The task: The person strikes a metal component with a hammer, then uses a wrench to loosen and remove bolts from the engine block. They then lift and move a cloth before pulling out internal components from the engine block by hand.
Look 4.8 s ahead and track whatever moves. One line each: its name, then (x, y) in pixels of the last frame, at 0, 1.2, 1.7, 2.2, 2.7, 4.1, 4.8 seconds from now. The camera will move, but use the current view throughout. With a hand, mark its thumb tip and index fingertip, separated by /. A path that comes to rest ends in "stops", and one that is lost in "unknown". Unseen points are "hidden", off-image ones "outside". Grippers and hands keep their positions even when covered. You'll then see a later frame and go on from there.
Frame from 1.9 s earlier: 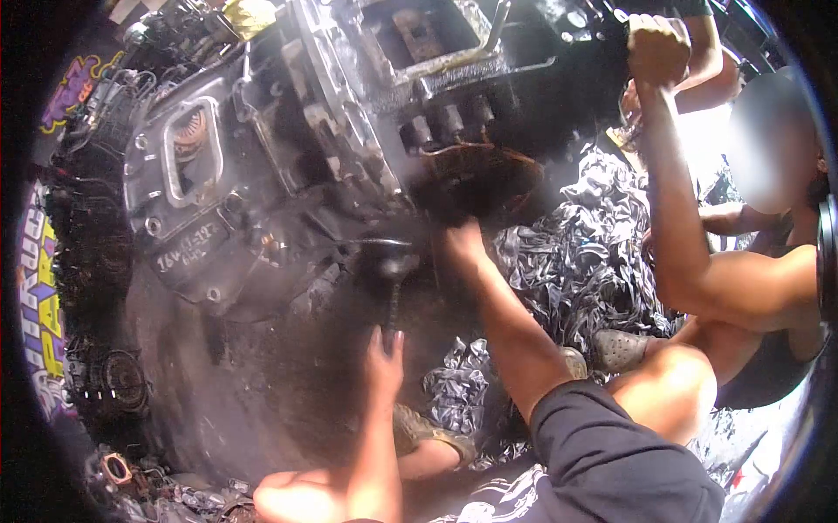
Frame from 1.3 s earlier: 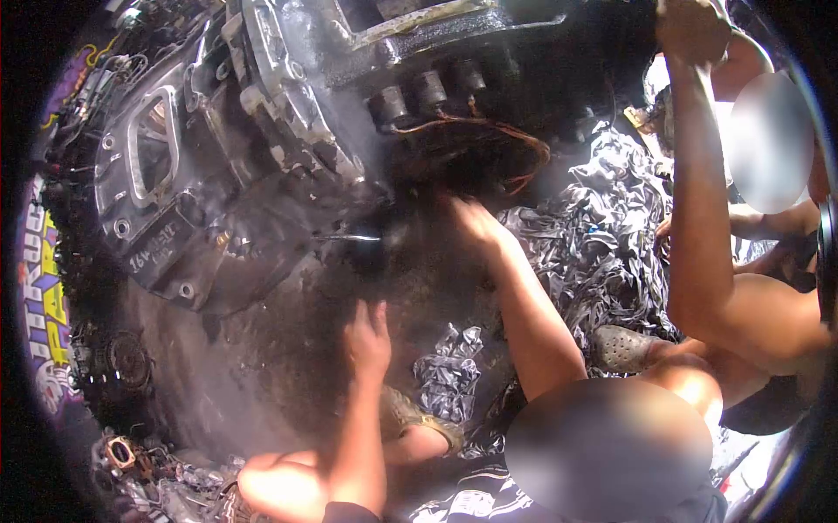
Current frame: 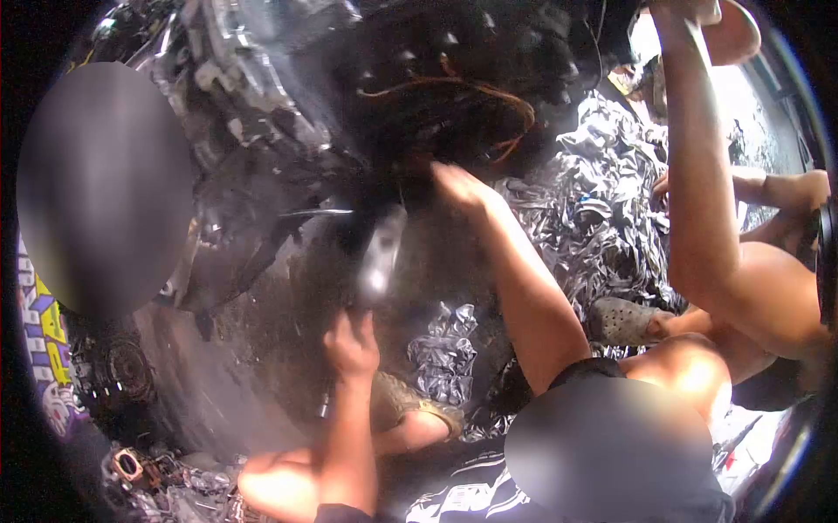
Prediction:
ball-peen hammer with ribbed metal handle: (372, 281) (344, 321) (393, 268) (381, 260) (405, 271) (365, 310) (403, 267)
left hand: (368, 308)/(352, 292) (369, 320)/(351, 311) (390, 298)/(368, 296) (379, 295)/(356, 289) (397, 299)/(371, 285) (369, 309)/(359, 300) (396, 296)/(372, 293)

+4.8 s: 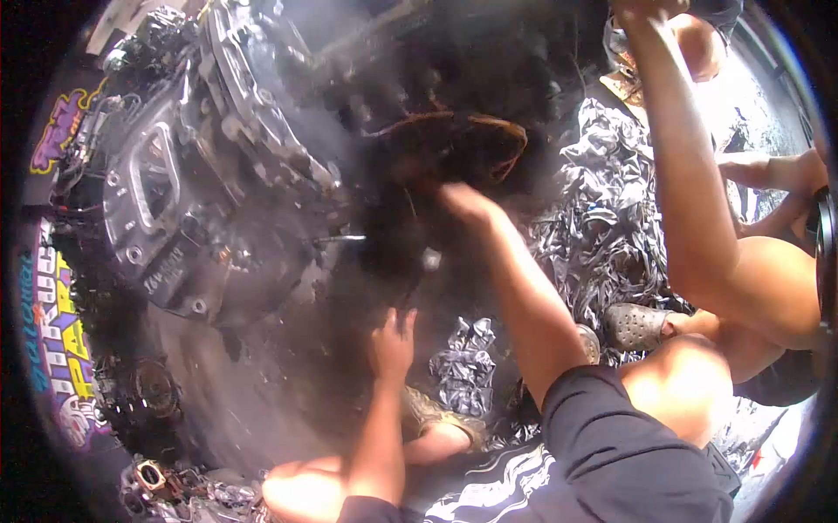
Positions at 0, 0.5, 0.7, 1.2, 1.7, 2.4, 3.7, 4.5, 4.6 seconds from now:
ball-peen hammer with ribbed metal handle: (419, 285) (403, 343) (414, 361) (412, 355) (400, 335) (367, 273) (380, 292) (327, 346) (328, 336)
slim metal wrench: (410, 201) hidden hidden hidden hidden (414, 247) (418, 238) hidden hidden
left hand: (413, 312)/(392, 310) (384, 383)/(362, 373) (392, 396)/(368, 386) (386, 388)/(362, 385) (373, 370)/(349, 372) (360, 316)/(347, 312) (367, 326)/(358, 329) (313, 371)/(306, 365) (314, 360)/(308, 354)
right hand: (423, 190)/(419, 188) (413, 227)/(419, 205) (424, 222)/(432, 193) (408, 222)/(409, 213) (400, 229)/(403, 215) (424, 204)/(422, 206) (418, 201)/(416, 190) (440, 219)/(449, 202) (444, 232)/(451, 215)

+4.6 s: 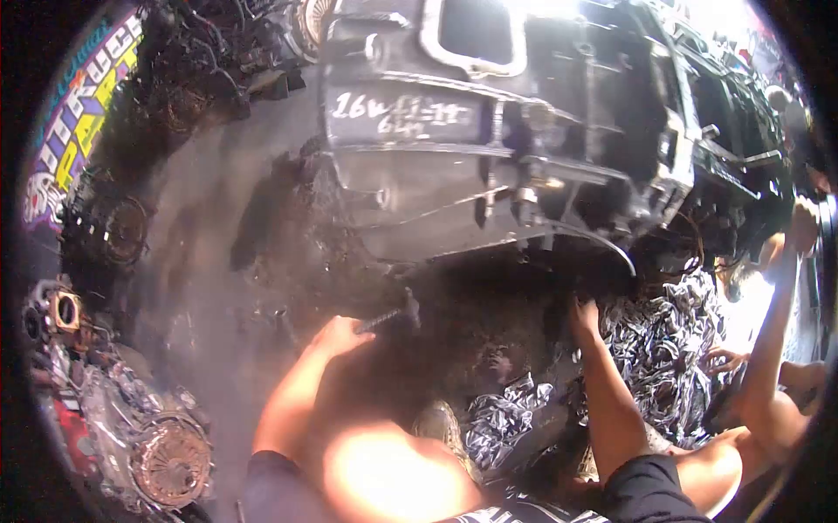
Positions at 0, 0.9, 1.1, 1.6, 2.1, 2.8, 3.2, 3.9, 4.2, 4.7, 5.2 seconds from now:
ball-peen hammer with ribbed metal handle: (386, 318) (358, 300) stops
left hand: (371, 336)/(360, 324) (333, 263)/(328, 252) (326, 240)/(331, 235) (332, 264)/(317, 265) (333, 258)/(314, 256) (336, 258)/(314, 253) (337, 261)/(316, 256) (346, 265)/(316, 258) (342, 261)/(313, 264) (345, 264)/(321, 266) (338, 264)/(319, 261)
right hand: (567, 294)/(575, 283) (569, 256)/(571, 252) (580, 242)/(579, 244) (584, 243)/(586, 242) (582, 239)/(587, 234) (582, 240)/(586, 240) (575, 240)/(577, 238) (575, 245)/(581, 235) (581, 243)/(587, 237) (573, 244)/(575, 243) (570, 245)/(578, 242)

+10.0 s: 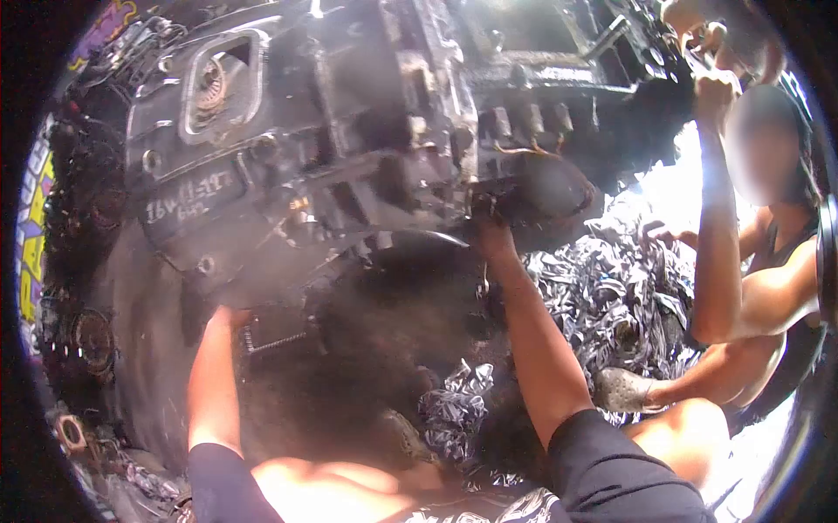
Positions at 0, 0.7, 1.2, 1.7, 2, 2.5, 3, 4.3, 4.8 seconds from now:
slim metal wrench: (488, 248) (485, 247) (487, 230) (487, 243) stops
left hand: (253, 313)/(248, 309) (256, 314)/(253, 309) (268, 294)/(264, 289) (273, 298)/(270, 288) (272, 299)/(268, 291) (274, 297)/(271, 286) (271, 286)/(266, 277) (270, 293)/(269, 285) (269, 296)/(271, 286)
right hand: (461, 230)/(466, 213) (473, 213)/(473, 214) stops

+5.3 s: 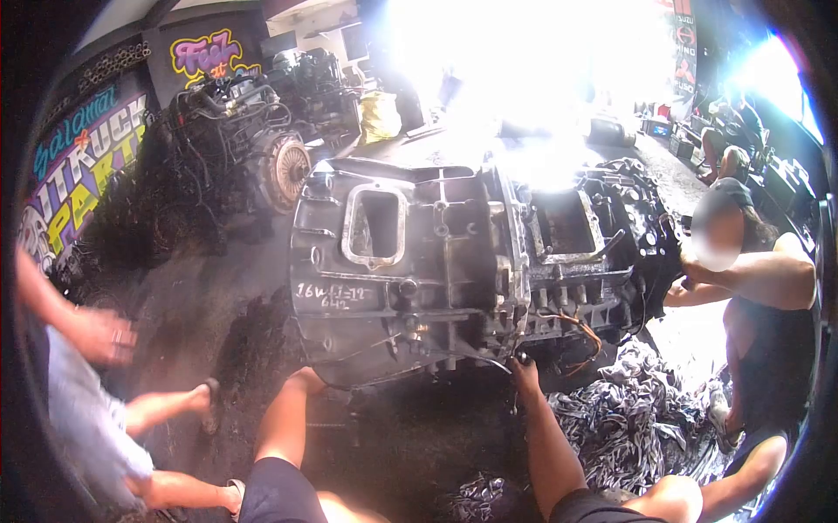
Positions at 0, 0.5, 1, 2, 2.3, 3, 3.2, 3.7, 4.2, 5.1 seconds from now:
left hand: (322, 384)/(327, 377) (324, 382)/(323, 377) (325, 383)/(322, 377) (323, 384)/(322, 376) (320, 386)/(317, 375) (321, 388)/(315, 379) (321, 389)/(314, 382) (320, 388)/(314, 379) (323, 388)/(317, 376) (314, 391)/(306, 385)
right hand: (509, 358)/(511, 359) (510, 360)/(510, 359) (509, 358)/(511, 359) (506, 360)/(514, 353) (507, 363)/(512, 358) (512, 358)/(520, 351) (507, 362)/(512, 354) (507, 360)/(521, 350) (505, 360)/(517, 348) (586, 379)/(601, 386)

